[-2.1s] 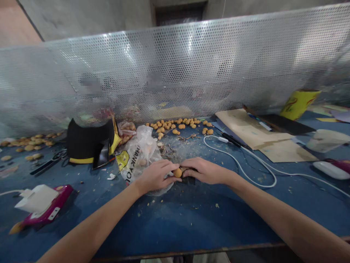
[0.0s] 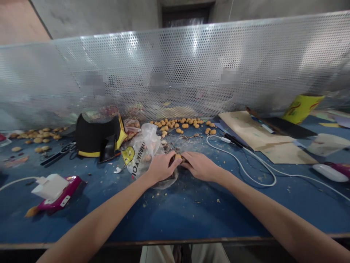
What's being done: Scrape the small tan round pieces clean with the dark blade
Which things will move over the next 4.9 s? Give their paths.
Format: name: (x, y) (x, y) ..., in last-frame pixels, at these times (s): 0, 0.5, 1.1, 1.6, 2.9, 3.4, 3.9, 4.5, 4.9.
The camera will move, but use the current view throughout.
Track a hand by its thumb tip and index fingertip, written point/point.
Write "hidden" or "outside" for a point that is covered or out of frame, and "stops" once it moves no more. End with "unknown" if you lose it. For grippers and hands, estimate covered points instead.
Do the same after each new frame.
small tan round piece: (178, 157) (184, 152) (193, 137) (199, 137) (180, 160) (173, 154) (172, 150) (173, 150) (177, 151)
dark flat blade: (184, 160) (189, 155) (200, 146) (205, 148) (190, 160) (185, 158) (183, 153) (185, 151) (188, 151)
left hand: (181, 159)/(176, 161) (182, 161)/(178, 150) (141, 139)/(157, 135) (136, 137)/(158, 135) (180, 166)/(185, 159) (175, 159)/(176, 151) (175, 153)/(176, 147) (176, 154)/(175, 147) (179, 154)/(180, 147)
right hand: (182, 164)/(183, 163) (186, 157)/(187, 157) (194, 138)/(193, 145) (199, 140)/(197, 144) (184, 167)/(188, 167) (187, 169)/(181, 138) (185, 168)/(182, 136) (187, 157)/(182, 140) (183, 159)/(185, 148)

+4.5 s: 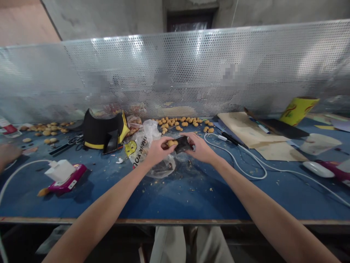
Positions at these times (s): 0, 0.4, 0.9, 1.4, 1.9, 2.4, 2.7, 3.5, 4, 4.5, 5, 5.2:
small tan round piece: (172, 143) (175, 144) (175, 144) (174, 146) (174, 148) (174, 149) (172, 148) (173, 150) (176, 152) (177, 149) stops
dark flat blade: (183, 144) (186, 144) (183, 143) (186, 143) (183, 147) (182, 147) (180, 147) (182, 145) (186, 150) stops
left hand: (175, 146)/(174, 141) (177, 146)/(178, 141) (177, 146)/(179, 139) (178, 151)/(178, 143) (179, 152)/(179, 146) (178, 153)/(181, 148) (177, 151)/(178, 146) (175, 152)/(178, 149) (179, 155)/(182, 150) (177, 154)/(182, 146) (177, 154)/(180, 147) (177, 153)/(177, 146)
right hand: (185, 150)/(180, 134) (180, 151)/(183, 141) (182, 147)/(179, 139) (181, 145)/(179, 141) (181, 146)/(182, 148) (181, 150)/(180, 146) (182, 148)/(183, 149) (181, 154)/(179, 143) (180, 153)/(180, 155) (181, 154)/(177, 151) stops

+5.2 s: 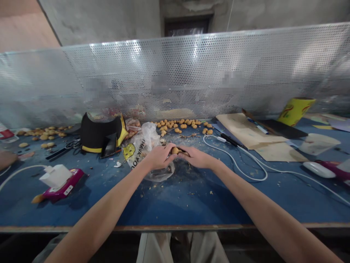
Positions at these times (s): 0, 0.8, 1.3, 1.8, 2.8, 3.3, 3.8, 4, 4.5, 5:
right hand: (178, 154)/(175, 154) (177, 155)/(175, 157) (177, 155)/(178, 158) (178, 154)/(180, 161) (178, 153)/(180, 157) (179, 153)/(177, 154) (180, 154)/(177, 154) (181, 154)/(178, 155) (180, 156)/(174, 152) (178, 158)/(177, 151)

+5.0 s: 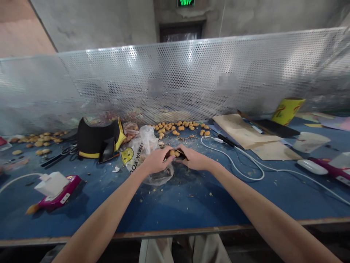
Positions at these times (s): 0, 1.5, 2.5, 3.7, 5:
right hand: (177, 160)/(175, 153) (176, 160)/(175, 159) (179, 158)/(175, 157) (180, 151)/(180, 151) (177, 159)/(174, 154)

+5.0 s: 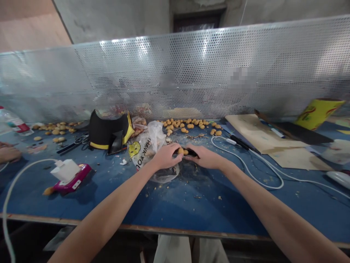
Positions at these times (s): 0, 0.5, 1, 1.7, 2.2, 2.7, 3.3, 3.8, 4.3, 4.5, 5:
left hand: (182, 155)/(181, 153) (182, 156)/(182, 150) (182, 160)/(183, 156) (181, 160)/(182, 154) (184, 155)/(181, 153) (185, 154)/(180, 155) (184, 152)/(179, 156) (183, 149)/(179, 156) (178, 141)/(177, 155) (178, 143)/(177, 156) (180, 148)/(180, 152)
right hand: (186, 158)/(182, 152) (185, 155)/(184, 154) (184, 162)/(181, 154) (184, 159)/(179, 156) (184, 156)/(182, 158) (187, 157)/(187, 158) (189, 158)/(187, 157) (189, 156)/(187, 156) (190, 155)/(183, 149) (188, 156)/(183, 150) (186, 155)/(184, 153)

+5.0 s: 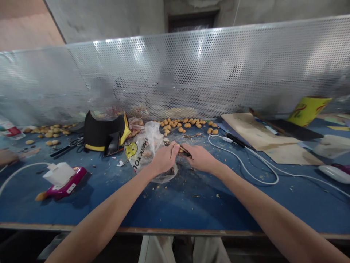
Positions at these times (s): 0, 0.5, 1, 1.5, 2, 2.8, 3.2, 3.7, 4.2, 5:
small tan round piece: (180, 149) (176, 149) (178, 150) (178, 149) (178, 147) (178, 142) (177, 142) (174, 138) (176, 140) (174, 145)
dark flat blade: (186, 152) (184, 152) (183, 153) (183, 152) (183, 150) (184, 140) (182, 141) (181, 141) (181, 138) (185, 148)
left hand: (177, 147)/(178, 151) (177, 150)/(176, 154) (177, 147)/(176, 154) (176, 146)/(175, 153) (177, 143)/(175, 154) (174, 141)/(176, 143) (174, 142)/(176, 142) (171, 138)/(172, 139) (174, 141)/(174, 139) (179, 150)/(178, 141)
right hand: (183, 155)/(182, 152) (179, 149)/(185, 161) (180, 148)/(184, 156) (185, 154)/(178, 150) (180, 152)/(176, 143) (188, 145)/(182, 146) (185, 145)/(181, 146) (185, 146)/(182, 147) (184, 146)/(182, 146) (181, 154)/(178, 144)

